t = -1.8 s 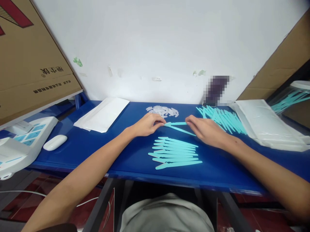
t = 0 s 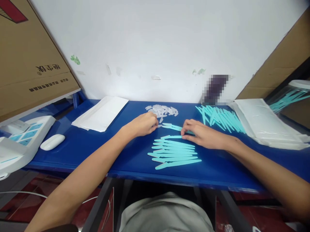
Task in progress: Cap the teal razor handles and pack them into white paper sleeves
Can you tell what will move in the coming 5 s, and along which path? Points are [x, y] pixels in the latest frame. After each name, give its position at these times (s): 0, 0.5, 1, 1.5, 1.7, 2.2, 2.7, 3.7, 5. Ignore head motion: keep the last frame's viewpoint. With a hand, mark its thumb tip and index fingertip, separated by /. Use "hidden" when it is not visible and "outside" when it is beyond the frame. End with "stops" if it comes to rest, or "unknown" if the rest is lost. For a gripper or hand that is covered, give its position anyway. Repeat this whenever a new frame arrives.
teal razor handle: [176, 137] [182, 118] [182, 116] [183, 116] [182, 118] [180, 122] [175, 126] hidden hidden
teal razor handle: hidden [175, 143] [175, 143] [175, 143] [175, 143] [175, 143] [175, 143] [179, 125] [176, 129]
small translucent razor cap: hidden hidden [163, 113] [164, 112] [166, 115] [169, 119] [167, 123] hidden hidden
small translucent razor cap: hidden hidden hidden hidden hidden hidden [156, 125] [158, 127] [165, 127]
left hand: [155, 127]/[156, 128] [158, 121]/[158, 122] [160, 114]/[162, 116] [162, 113]/[164, 109] [164, 115]/[165, 114] [167, 120]/[167, 117] [154, 117]/[152, 125] [157, 127]/[157, 127] [161, 118]/[157, 121]
right hand: [182, 137]/[183, 137] [186, 122]/[189, 125] [187, 120]/[187, 121] [188, 118]/[188, 119] [188, 119]/[187, 120] [186, 123]/[186, 125] [180, 139]/[179, 138] [186, 131]/[189, 133] [183, 133]/[190, 135]

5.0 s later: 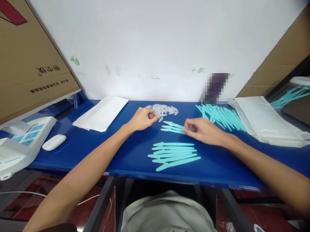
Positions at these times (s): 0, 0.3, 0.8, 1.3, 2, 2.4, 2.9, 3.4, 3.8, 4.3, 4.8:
teal razor handle: [174, 144] [173, 144] [179, 137] [180, 130] [177, 125] [176, 127] hidden hidden hidden hidden hidden
teal razor handle: hidden hidden [173, 148] [173, 148] [173, 148] [173, 148] [173, 135] [177, 129] [177, 122] [178, 120] [179, 119]
small translucent razor cap: hidden hidden [161, 119] [159, 124] [159, 126] [162, 125] hidden hidden hidden hidden hidden
left hand: [161, 117]/[157, 120] [160, 120]/[157, 122] [159, 120]/[158, 121] [158, 126]/[155, 127] [158, 127]/[156, 127] [161, 118]/[163, 118] [159, 121]/[156, 121] [159, 122]/[161, 122] [159, 110]/[158, 111] [158, 111]/[158, 110] [161, 110]/[158, 113]
right hand: [183, 132]/[190, 134] [183, 144]/[184, 143] [187, 144]/[191, 142] [192, 136]/[194, 138] [188, 126]/[188, 128] [185, 129]/[187, 131] [182, 148]/[182, 148] [189, 141]/[193, 143] [187, 128]/[188, 131] [186, 125]/[188, 127] [188, 124]/[190, 126]

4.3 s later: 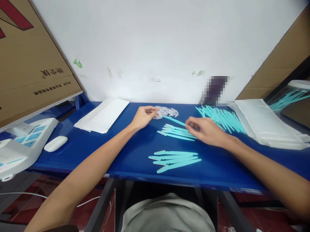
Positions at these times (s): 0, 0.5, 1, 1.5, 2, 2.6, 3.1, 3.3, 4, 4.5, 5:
teal razor handle: [175, 153] [175, 153] [175, 153] [175, 153] [176, 149] [183, 119] [180, 121] [180, 121] [178, 125] hidden hidden
small translucent razor cap: [156, 111] [157, 112] [165, 120] hidden hidden hidden hidden hidden hidden hidden hidden
small translucent razor cap: hidden hidden hidden hidden hidden [159, 123] [162, 116] [163, 115] [167, 121] hidden hidden
left hand: [158, 113]/[159, 112] [161, 112]/[158, 115] [165, 118]/[163, 121] [153, 116]/[153, 116] [154, 119]/[156, 116] [157, 123]/[156, 125] [161, 118]/[161, 118] [161, 117]/[162, 117] [165, 119]/[166, 118] [155, 122]/[154, 123] [155, 121]/[158, 121]
right hand: [187, 127]/[188, 129] [188, 126]/[190, 128] [186, 127]/[187, 129] [182, 140]/[183, 140] [187, 150]/[186, 151] [189, 123]/[188, 124] [188, 123]/[187, 125] [188, 123]/[187, 126] [185, 127]/[186, 130] [182, 142]/[181, 139] [183, 155]/[180, 153]

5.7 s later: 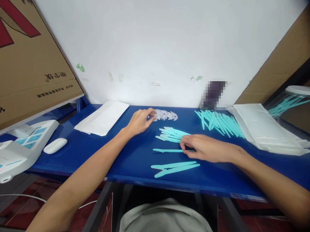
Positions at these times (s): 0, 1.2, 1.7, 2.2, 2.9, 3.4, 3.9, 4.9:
teal razor handle: [172, 151] [179, 121] [179, 121] [178, 130] hidden hidden hidden hidden
teal razor handle: [174, 165] [174, 165] [174, 165] [174, 165] [173, 162] [169, 150] [180, 116] [175, 131]
small translucent razor cap: [155, 115] [162, 119] [163, 120] [167, 128] hidden hidden hidden hidden
small translucent razor cap: hidden hidden hidden hidden hidden [153, 113] [159, 115] [165, 128]
left hand: [155, 117]/[156, 115] [159, 120]/[161, 120] [159, 120]/[162, 121] [154, 121]/[156, 120] [151, 123]/[156, 122] [155, 113]/[155, 113] [159, 117]/[158, 115] [163, 128]/[164, 127]
right hand: [185, 151]/[186, 152] [191, 122]/[189, 124] [191, 123]/[189, 124] [186, 129]/[186, 131] [182, 162]/[183, 160] [181, 149]/[183, 153] [190, 122]/[188, 123] [181, 142]/[180, 139]

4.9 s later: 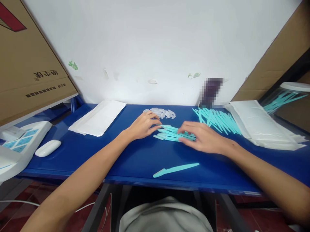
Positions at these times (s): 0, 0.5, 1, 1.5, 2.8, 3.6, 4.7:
teal razor handle: [176, 169] [176, 157] [178, 124] [181, 123] [176, 123] [177, 121] hidden
small translucent razor cap: hidden hidden hidden hidden [157, 114] [163, 119] hidden
left hand: [161, 127]/[161, 126] [149, 120]/[153, 116] [152, 121]/[153, 118] [150, 123]/[154, 120] [160, 114]/[158, 113] [163, 117]/[161, 118] [136, 104]/[137, 106]
right hand: [180, 140]/[178, 138] [186, 159]/[188, 160] [183, 131]/[185, 133] [187, 128]/[188, 130] [184, 126]/[185, 129] [187, 122]/[186, 124] [179, 141]/[178, 130]

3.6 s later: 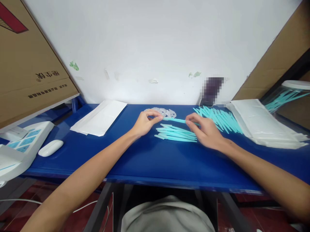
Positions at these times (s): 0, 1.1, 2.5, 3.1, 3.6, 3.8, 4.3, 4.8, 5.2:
white padded sleeve: [101, 117] [101, 117] [103, 115] [153, 69] [219, 95] [213, 97] [138, 99] [107, 134] [88, 144]
bunch of capped teal razors: hidden [174, 133] [185, 116] [182, 118] [186, 132] [188, 139] [185, 116] [165, 140] [163, 146]
left hand: [163, 116]/[162, 118] [137, 104]/[138, 106] [122, 113]/[111, 100] [154, 87]/[158, 81] [202, 113]/[194, 110] [200, 107]/[196, 107] [135, 99]/[142, 90] [96, 133]/[109, 123] [80, 147]/[105, 125]
right hand: [188, 121]/[187, 124] [180, 140]/[179, 129] [172, 117]/[180, 126] [170, 120]/[179, 127] unknown

